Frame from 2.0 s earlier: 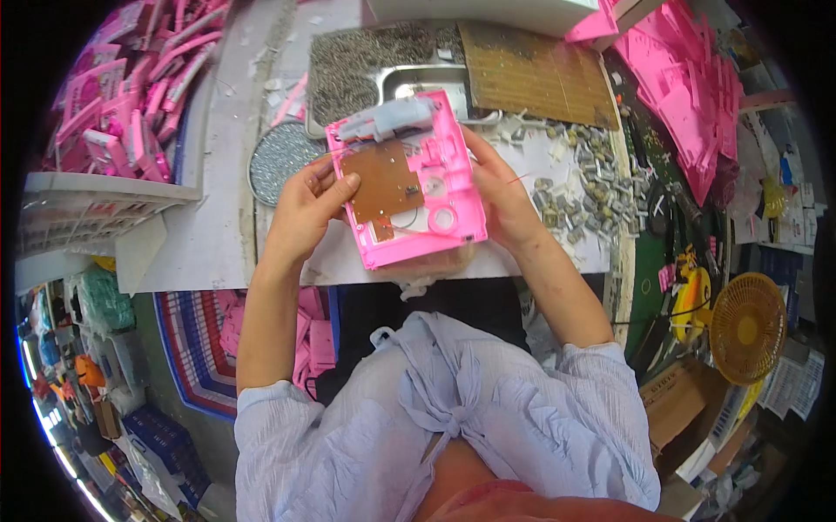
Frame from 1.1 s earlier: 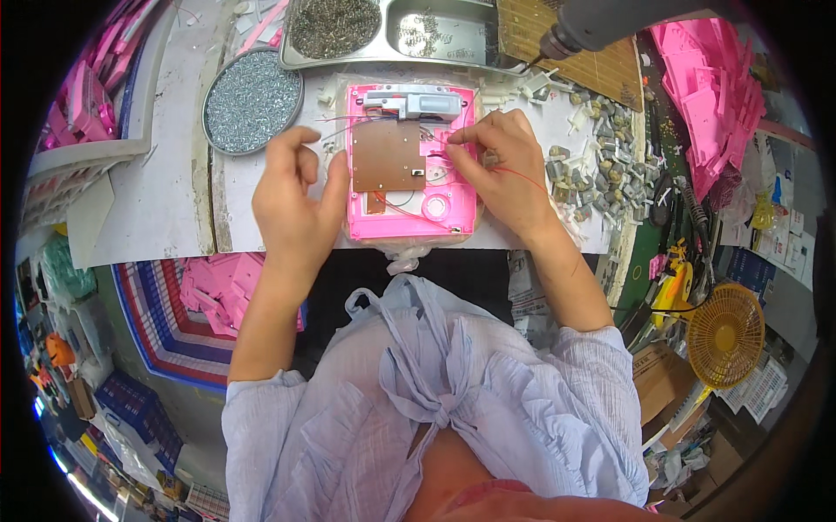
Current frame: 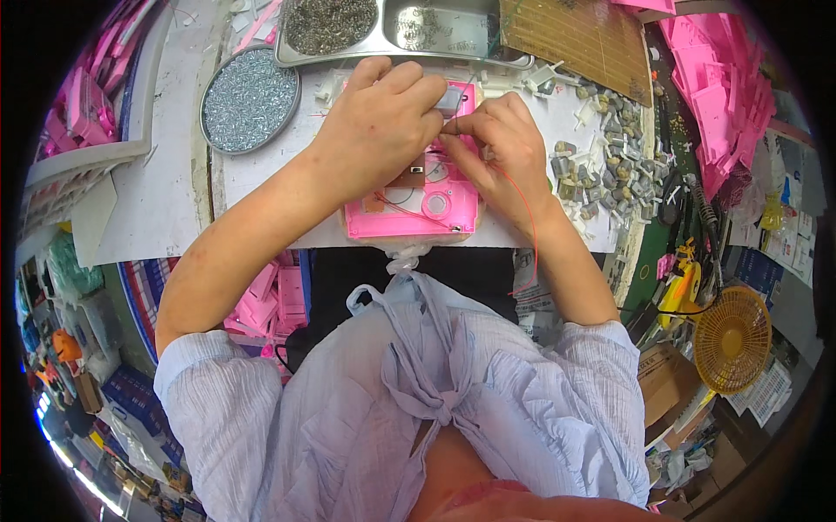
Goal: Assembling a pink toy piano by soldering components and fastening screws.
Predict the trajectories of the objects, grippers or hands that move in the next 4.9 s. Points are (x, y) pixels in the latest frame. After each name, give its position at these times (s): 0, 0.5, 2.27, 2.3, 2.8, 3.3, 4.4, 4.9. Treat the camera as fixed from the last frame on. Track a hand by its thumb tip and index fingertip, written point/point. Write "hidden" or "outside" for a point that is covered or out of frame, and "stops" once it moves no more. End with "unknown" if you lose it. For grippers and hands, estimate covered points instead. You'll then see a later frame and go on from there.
left hand: (427, 134)/(417, 129) (428, 128)/(433, 116) (418, 128)/(423, 111) (417, 128)/(422, 110) (411, 130)/(425, 113) (386, 130)/(405, 118) (415, 166)/(426, 147) (406, 169)/(430, 140)
right hand: (448, 145)/(453, 132) (445, 140)/(453, 125) (443, 135)/(451, 123) (443, 135)/(450, 123) (433, 134)/(446, 126) (434, 132)/(446, 126) (466, 151)/(445, 137) (466, 216)/(465, 199)

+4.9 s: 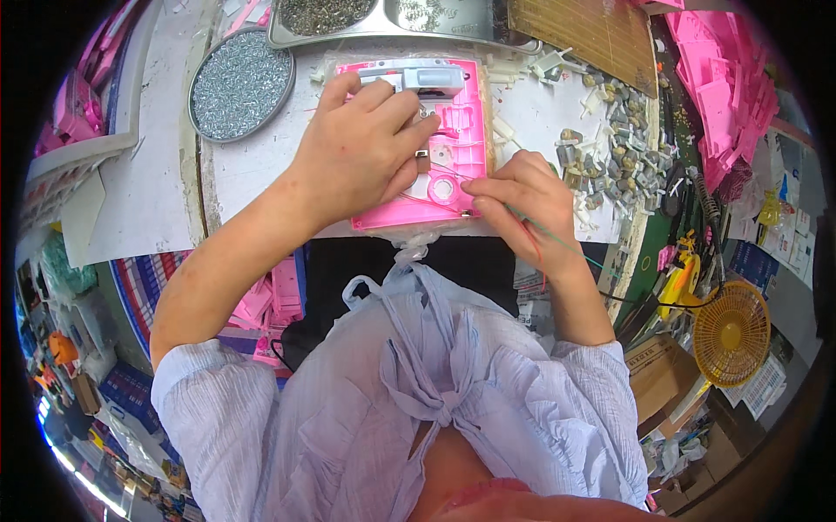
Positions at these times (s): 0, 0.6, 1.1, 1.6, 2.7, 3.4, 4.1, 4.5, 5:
small round black speaker: hidden hidden hidden hidden (470, 148) (448, 189) stops
small white plastic latch: hidden hidden hidden hidden hidden hidden (580, 122) (569, 156) (444, 198)
left hand: (408, 154)/(435, 123) (414, 264)/(435, 238) (371, 273)/(364, 273) (369, 241)/(367, 226) (368, 240)/(366, 224) (361, 238)/(364, 222) (454, 10)/(448, 0) (433, 11)/(433, 9) (410, 189)/(415, 187)
right hand: (472, 204)/(472, 186) (442, 235)/(432, 183) (383, 233)/(374, 206) (503, 122)/(504, 100) (489, 154)/(487, 137) (508, 114)/(505, 100) (574, 129)/(570, 103) (530, 162)/(542, 131) (464, 228)/(456, 205)

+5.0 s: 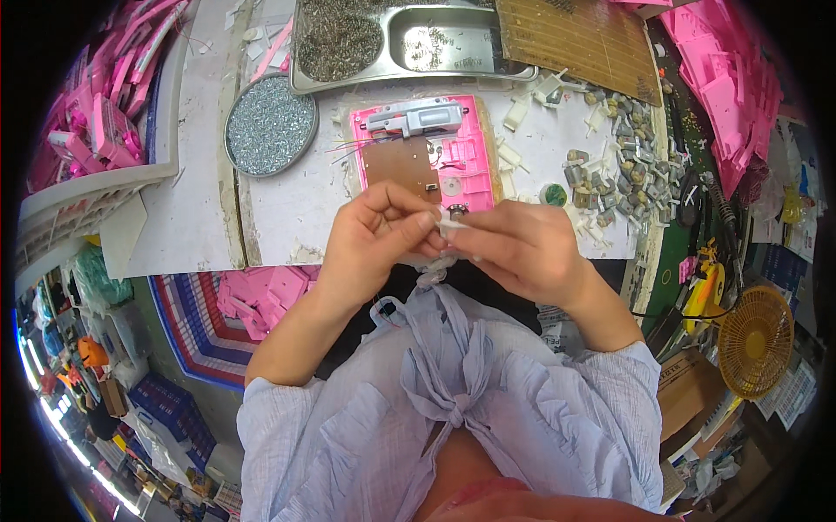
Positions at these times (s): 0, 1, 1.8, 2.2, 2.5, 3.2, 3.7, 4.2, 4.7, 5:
pink toy piano housing with circuit board: (422, 163) (422, 163) (425, 168) (427, 169) (426, 169) (424, 186) stops
small white plastic latch: (448, 226) (484, 188) (467, 188) (459, 189) (460, 188) stops
small silver motor: hidden hidden hidden (629, 149) (623, 141) (543, 210) (568, 236) (575, 230) (576, 215) (570, 220)
left hand: (422, 219)/(426, 216) (411, 193)/(414, 181) (432, 217)/(442, 200) (431, 221)/(439, 206) (431, 216)/(445, 201) (541, 202)/(522, 202) (628, 69)/(630, 65) (624, 69)/(625, 63) stops
right hand: (472, 251)/(460, 231) (505, 202)/(502, 180) (472, 200)/(458, 178) (627, 148)/(626, 134) (622, 144)/(627, 133) (544, 222)/(550, 203) (581, 255)/(582, 243) (586, 249)/(588, 238) (588, 230)/(591, 218) (584, 236)/(587, 224)

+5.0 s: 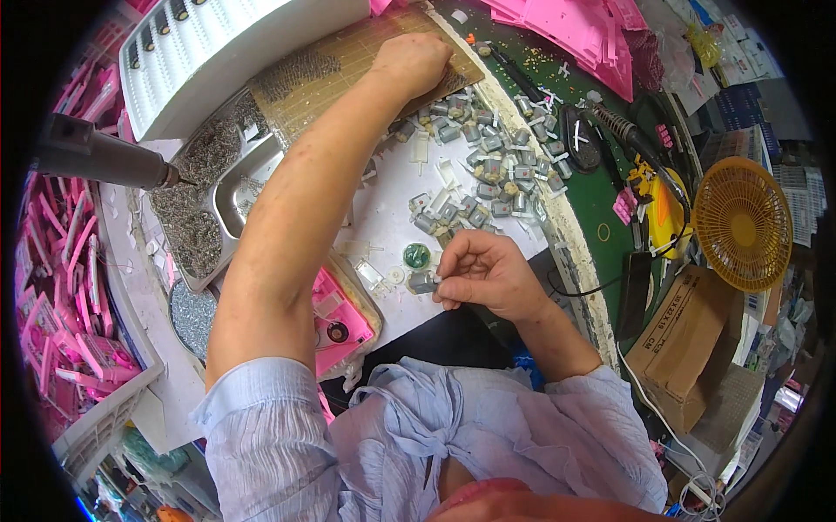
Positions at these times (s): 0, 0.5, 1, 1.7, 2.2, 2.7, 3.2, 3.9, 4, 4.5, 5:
small silver motor: (422, 282) (459, 196) (342, 210) (343, 195) (344, 188) (329, 187) (323, 106) (428, 209) (438, 229) (426, 242) (345, 332)
left hand: (441, 66)/(434, 59) (409, 78)/(405, 79) (343, 243)/(336, 229) (325, 229)/(328, 247) (311, 215)/(326, 259) (312, 220)/(312, 236) (286, 167)/(303, 207) (283, 358)/(281, 342) (293, 364)/(289, 350) (321, 370)/(314, 358) (345, 353)/(334, 338)
right hand: (442, 288)/(443, 272) (471, 213)/(478, 191) (365, 225)/(366, 212) (347, 231)/(351, 216) (345, 230)/(351, 214) (333, 226)/(339, 211) (327, 137)/(334, 130) (439, 223)/(417, 188) (452, 246)/(427, 219) (441, 251)/(414, 228) (356, 353)/(327, 318)

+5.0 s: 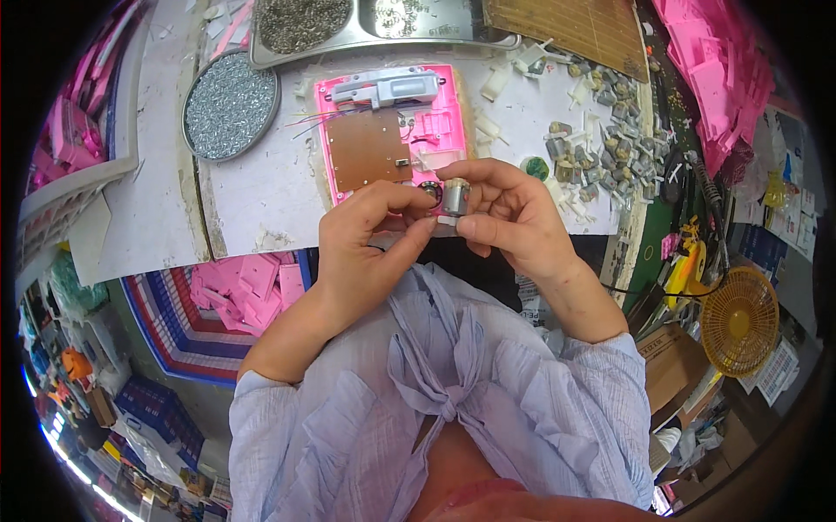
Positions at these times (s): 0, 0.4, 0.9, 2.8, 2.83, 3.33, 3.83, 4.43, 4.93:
small silver motor: (455, 198) (447, 203) (444, 228) hidden hidden hidden hidden (440, 121) (440, 121)
black soldering iron: (716, 192) (716, 192) (716, 192) (716, 192) (716, 192) (716, 192) (716, 192) (716, 192) (717, 220)
left hand: (425, 224)/(428, 199) (427, 230)/(421, 189) (420, 234)/(420, 218) (358, 175)/(351, 167) (356, 174)/(350, 167) (336, 164)/(330, 163) (315, 151)/(301, 136) (406, 128)/(411, 114) (427, 134)/(424, 127)
right hand: (456, 228)/(437, 173) (448, 230)/(437, 176) (455, 241)/(457, 218) (389, 136)/(372, 122) (388, 135)/(371, 123) (370, 128)/(369, 113) (390, 138)/(382, 125) (497, 139)/(501, 129) (726, 238)/(720, 226)

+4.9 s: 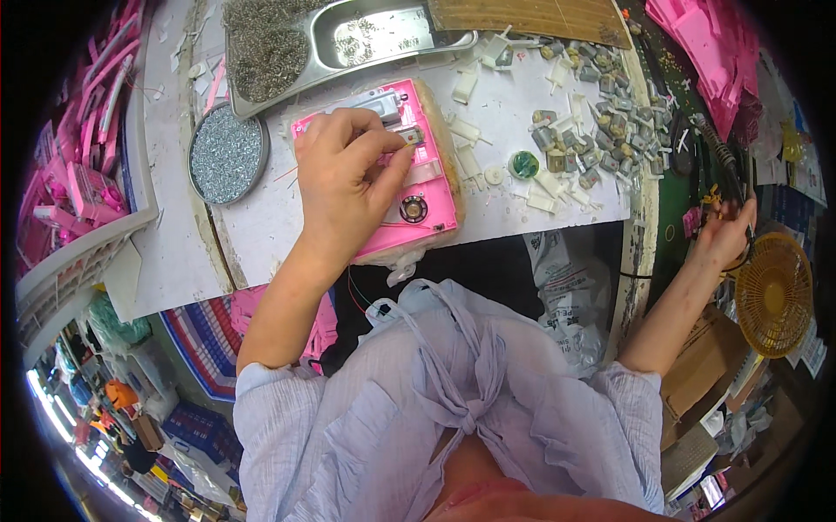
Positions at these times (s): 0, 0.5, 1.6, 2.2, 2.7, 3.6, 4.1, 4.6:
black soldering iron: (735, 183) (648, 212) (489, 172) (500, 181) (517, 172) (525, 168) (508, 159) (491, 151)
left hand: (400, 153)/(394, 146) (402, 157)/(393, 155) (401, 161)/(394, 155) (400, 160)/(393, 153) (400, 162)/(392, 157) (395, 166)/(391, 151) (394, 149)/(398, 130) (397, 150)/(402, 133)
right hand: (748, 202)/(741, 189) (656, 231)/(661, 213) (497, 208)/(506, 184) (506, 210)/(517, 188) (515, 210)/(529, 189) (514, 213)/(527, 192) (503, 200)/(515, 179) (492, 197)/(500, 176)

